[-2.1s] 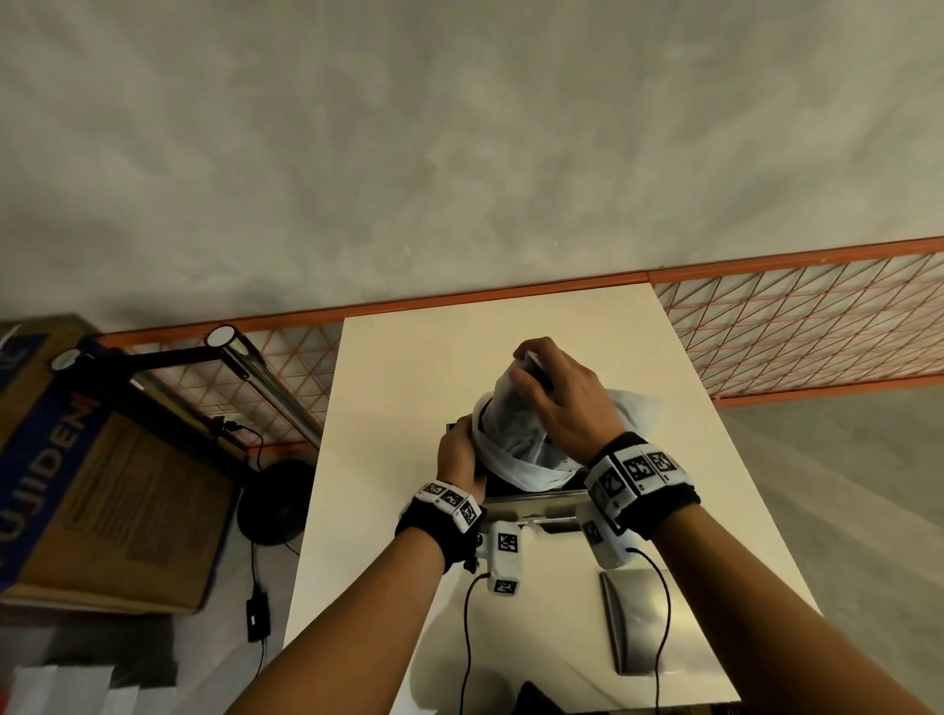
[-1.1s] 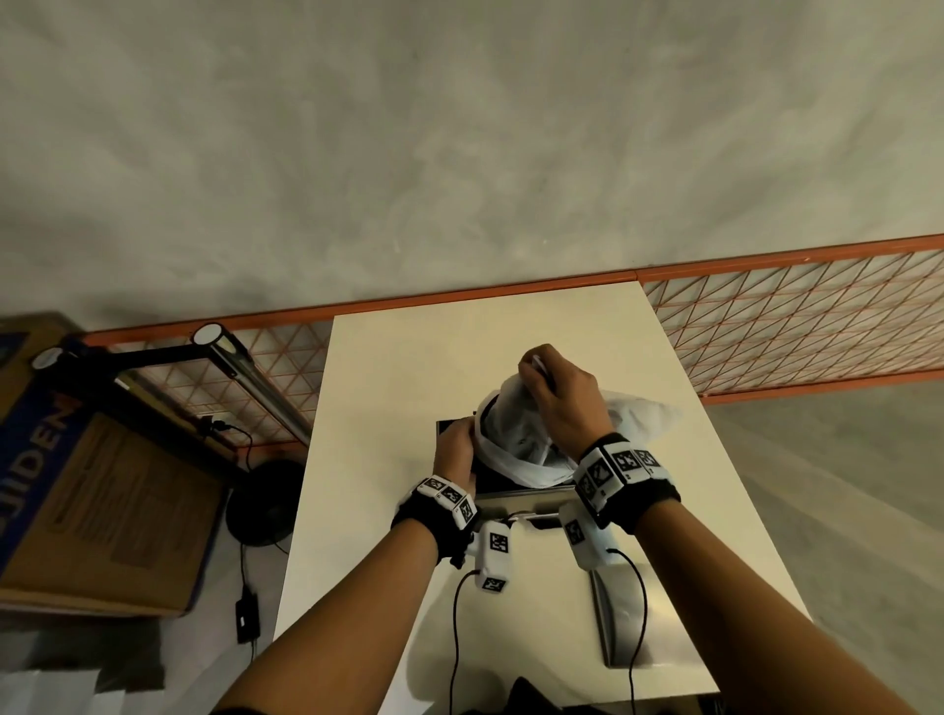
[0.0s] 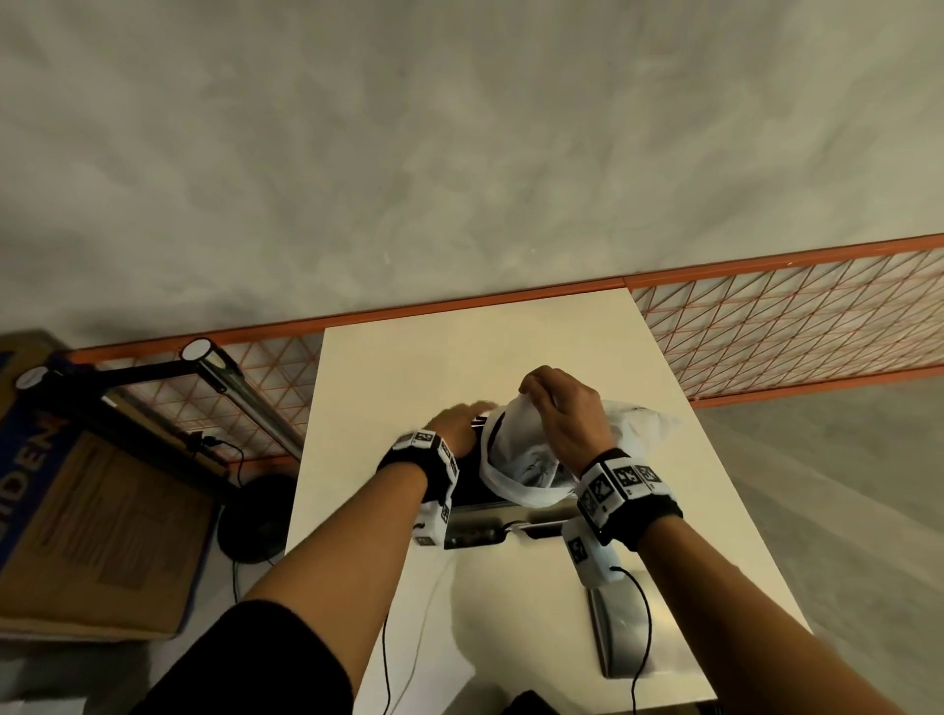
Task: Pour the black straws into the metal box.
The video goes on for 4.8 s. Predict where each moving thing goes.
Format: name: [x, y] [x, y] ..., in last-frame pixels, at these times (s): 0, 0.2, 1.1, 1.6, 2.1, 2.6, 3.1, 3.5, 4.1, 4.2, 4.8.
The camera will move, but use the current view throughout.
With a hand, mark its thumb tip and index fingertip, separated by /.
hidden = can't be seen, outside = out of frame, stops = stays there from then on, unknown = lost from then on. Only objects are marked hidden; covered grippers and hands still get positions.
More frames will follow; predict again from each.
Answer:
translucent white plastic bag: [534, 453] [540, 453] [541, 443] [507, 437] [514, 426] [523, 411] [562, 380] [537, 408] [469, 460] [436, 477] [354, 622]
bundle of black straws: [501, 470] [509, 471] [511, 468] [500, 459] [504, 464] [515, 470] [525, 462] [521, 470] [549, 444] stops
left hand: [472, 430]/[493, 409] [491, 427]/[494, 426] [504, 492]/[492, 433] [510, 504]/[494, 444] [516, 499]/[486, 431] [518, 502]/[485, 438] [517, 502]/[482, 433] [517, 500]/[483, 435] [431, 455]/[426, 444] [392, 483]/[380, 462] [294, 631]/[294, 570]
right hand: [531, 383]/[526, 397] [540, 382]/[535, 396] [550, 430]/[572, 412] [520, 414]/[526, 407] [539, 393]/[534, 410] [548, 379]/[548, 404] [594, 343]/[590, 386] [554, 380]/[559, 418] [503, 397]/[486, 428] [470, 416]/[474, 428] [379, 619]/[386, 601]

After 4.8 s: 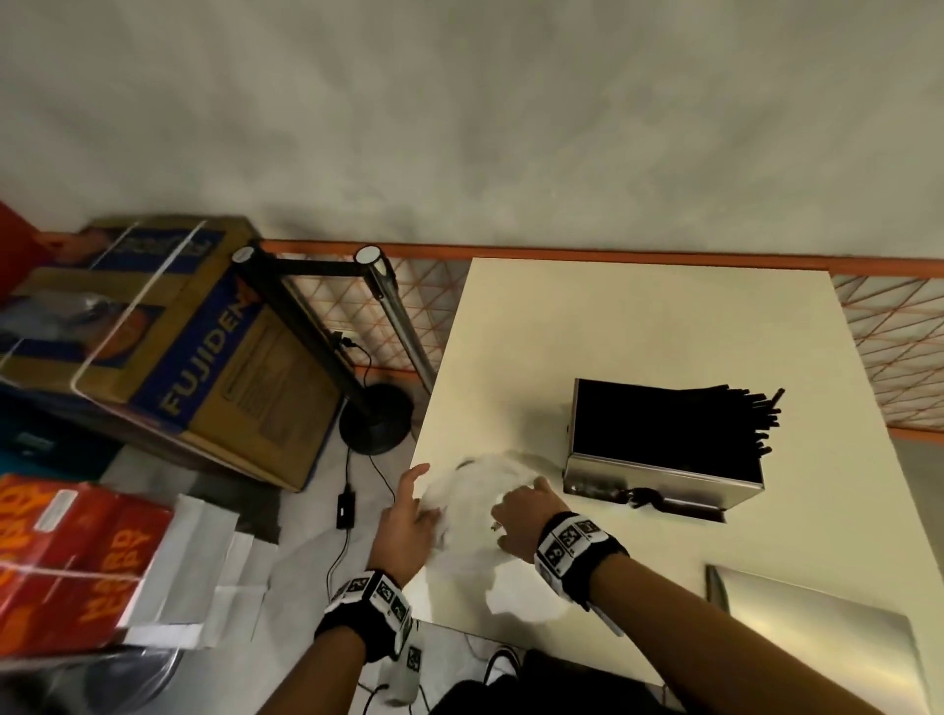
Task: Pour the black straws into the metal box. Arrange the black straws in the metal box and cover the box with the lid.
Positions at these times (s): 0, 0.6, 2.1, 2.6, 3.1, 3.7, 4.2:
translucent white plastic bag: [475, 528] [486, 555] [481, 487] stops
left hand: [426, 518]/[436, 467] [439, 538]/[457, 529] [687, 472]/[656, 387] [678, 469]/[651, 390] stops
right hand: [502, 533]/[507, 520] [531, 552]/[526, 549] [778, 416]/[754, 408] [785, 421]/[782, 417] [714, 425]/[749, 437] [688, 431]/[696, 432] [664, 456]/[672, 431]

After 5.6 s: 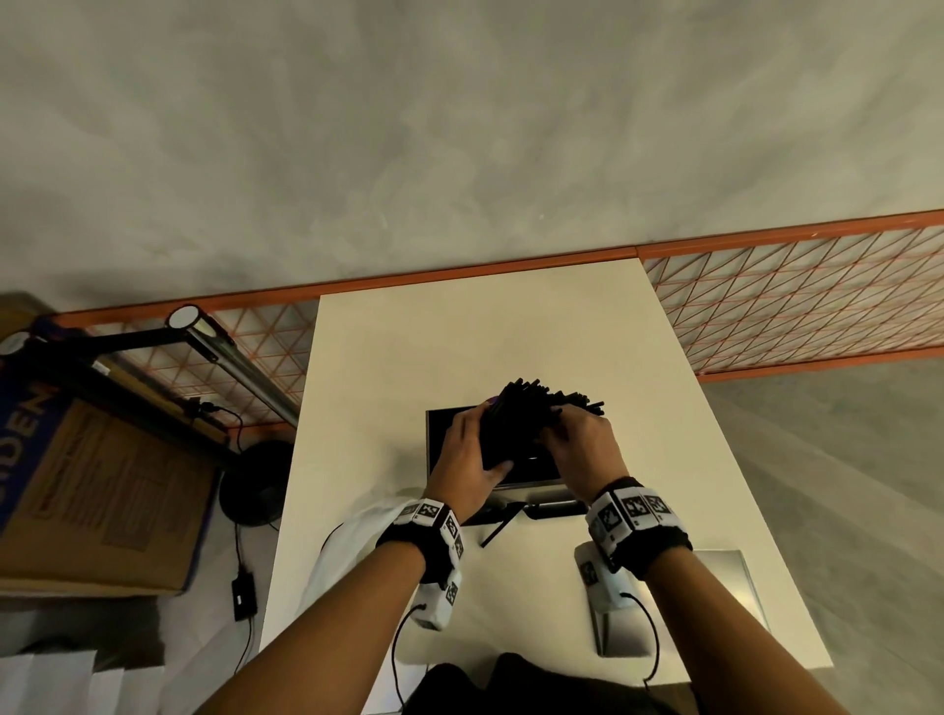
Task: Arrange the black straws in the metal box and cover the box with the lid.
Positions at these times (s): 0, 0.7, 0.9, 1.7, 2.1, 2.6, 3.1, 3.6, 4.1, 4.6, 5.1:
left hand: [509, 463]/[487, 404] [519, 457]/[488, 405] [515, 450]/[490, 402] [513, 451]/[487, 404] [513, 450]/[486, 405] [511, 451]/[485, 404] [513, 452]/[485, 404] [509, 456]/[486, 403] [507, 458]/[486, 404] [517, 482]/[500, 401] [535, 470]/[496, 391]
right hand: [545, 428]/[541, 429] [547, 426]/[532, 421] [570, 400]/[567, 399] [561, 449]/[556, 445] [534, 455]/[553, 439] [526, 463]/[535, 455] [535, 454]/[540, 446] [515, 456]/[528, 448] [509, 474]/[518, 452] [536, 453]/[536, 443] [555, 423]/[561, 428]

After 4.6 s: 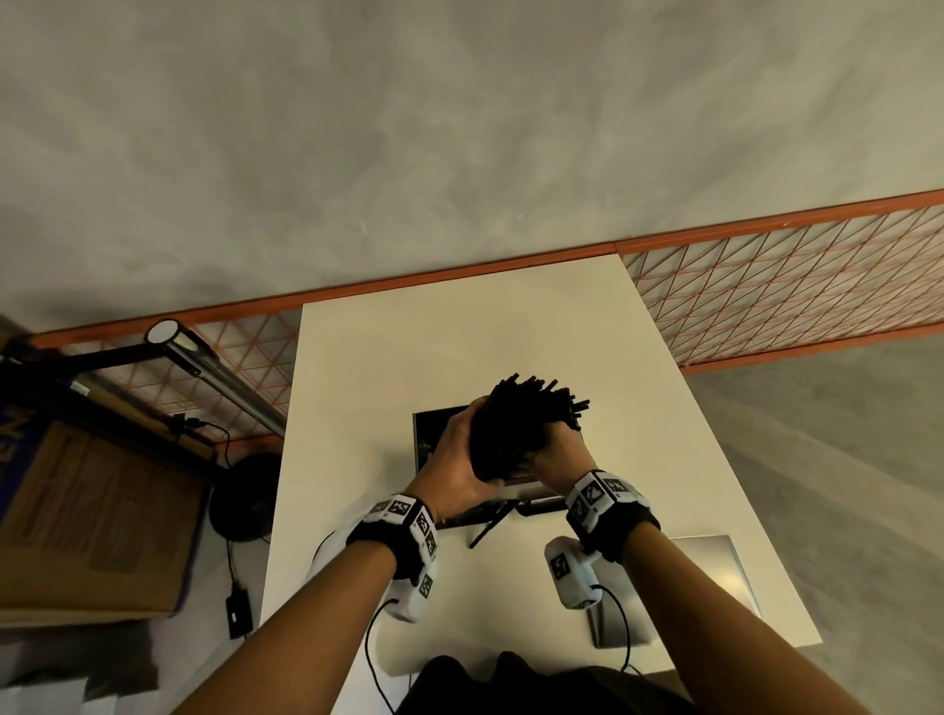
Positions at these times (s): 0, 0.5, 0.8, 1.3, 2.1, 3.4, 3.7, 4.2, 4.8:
left hand: [506, 479]/[486, 400] [523, 466]/[481, 390] [497, 459]/[480, 393] [497, 455]/[480, 396] [500, 454]/[482, 397] [494, 460]/[481, 396] [494, 462]/[478, 396] [517, 464]/[482, 397] [526, 467]/[486, 385]
right hand: [523, 449]/[522, 440] [540, 419]/[545, 423] [526, 419]/[525, 427] [533, 474]/[533, 466] [525, 496]/[518, 466] [536, 467]/[539, 466] [515, 463]/[499, 455] [553, 431]/[539, 424] [575, 424]/[581, 431]

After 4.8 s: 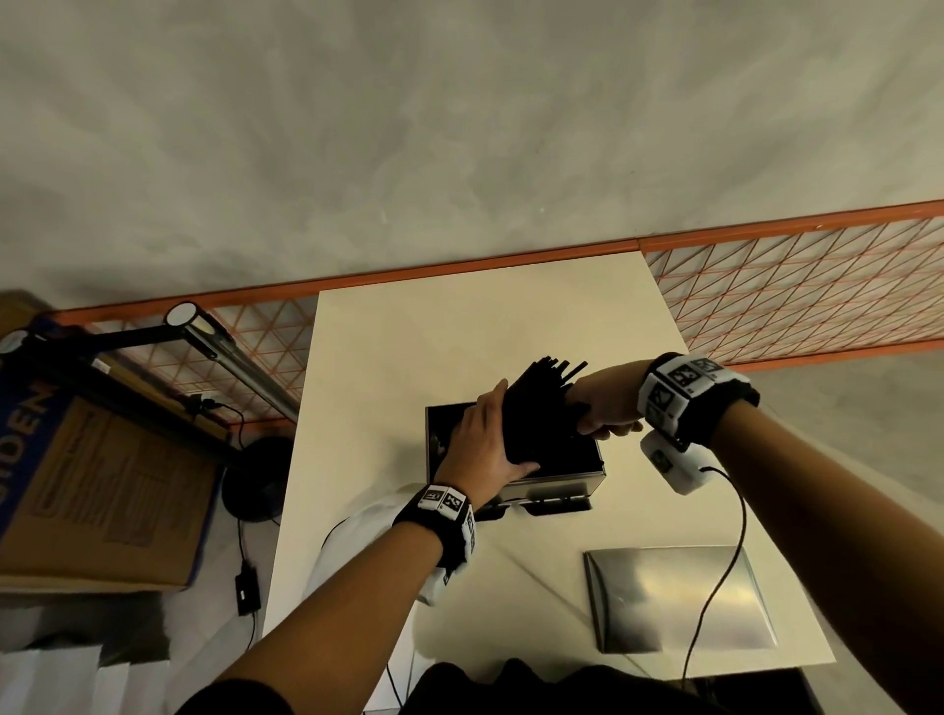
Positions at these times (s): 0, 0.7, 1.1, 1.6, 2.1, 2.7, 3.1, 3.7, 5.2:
bundle of black straws: [540, 419] [538, 415] [546, 432] [538, 431] [534, 434] [529, 434] [530, 442] [524, 465] [531, 478]
left hand: [538, 467]/[500, 383] [510, 449]/[497, 386] [534, 461]/[530, 397] [518, 468]/[500, 399] [510, 474]/[513, 403] [515, 475]/[499, 400] [535, 493]/[508, 408] [534, 516]/[511, 437] [534, 522]/[513, 438]
right hand: [591, 428]/[597, 435] [573, 378]/[582, 378] [595, 374]/[589, 372] [593, 388]/[585, 376] [577, 402]/[585, 388] [576, 395]/[583, 377] [559, 404]/[561, 392] [513, 469]/[527, 468] [523, 446]/[529, 452]

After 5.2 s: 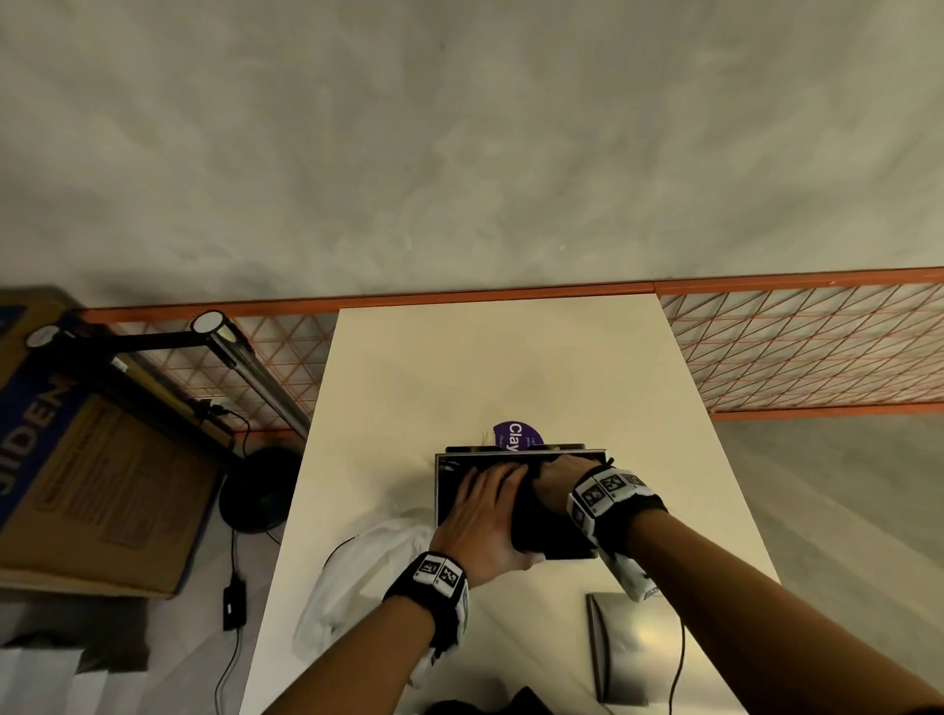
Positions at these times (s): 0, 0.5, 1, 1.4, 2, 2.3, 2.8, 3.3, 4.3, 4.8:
bundle of black straws: [540, 513] [540, 512] [544, 503] [547, 496] [551, 498] [552, 502] [542, 505] [553, 504] [547, 467] [547, 461]
left hand: [541, 558]/[524, 470] [541, 554]/[523, 486] [542, 550]/[517, 484] [549, 541]/[520, 461] [547, 536]/[524, 474] [549, 536]/[524, 470] [549, 545]/[527, 473] [550, 545]/[527, 467] [551, 512]/[519, 427] [548, 508]/[514, 423]
right hand: [534, 480]/[539, 486] [528, 470]/[531, 475] [558, 481]/[554, 475] [546, 481]/[549, 471] [537, 443]/[557, 458] [587, 420]/[579, 412] [567, 443]/[556, 425] [607, 464]/[591, 460] [588, 510]/[580, 468] [563, 513]/[571, 485]

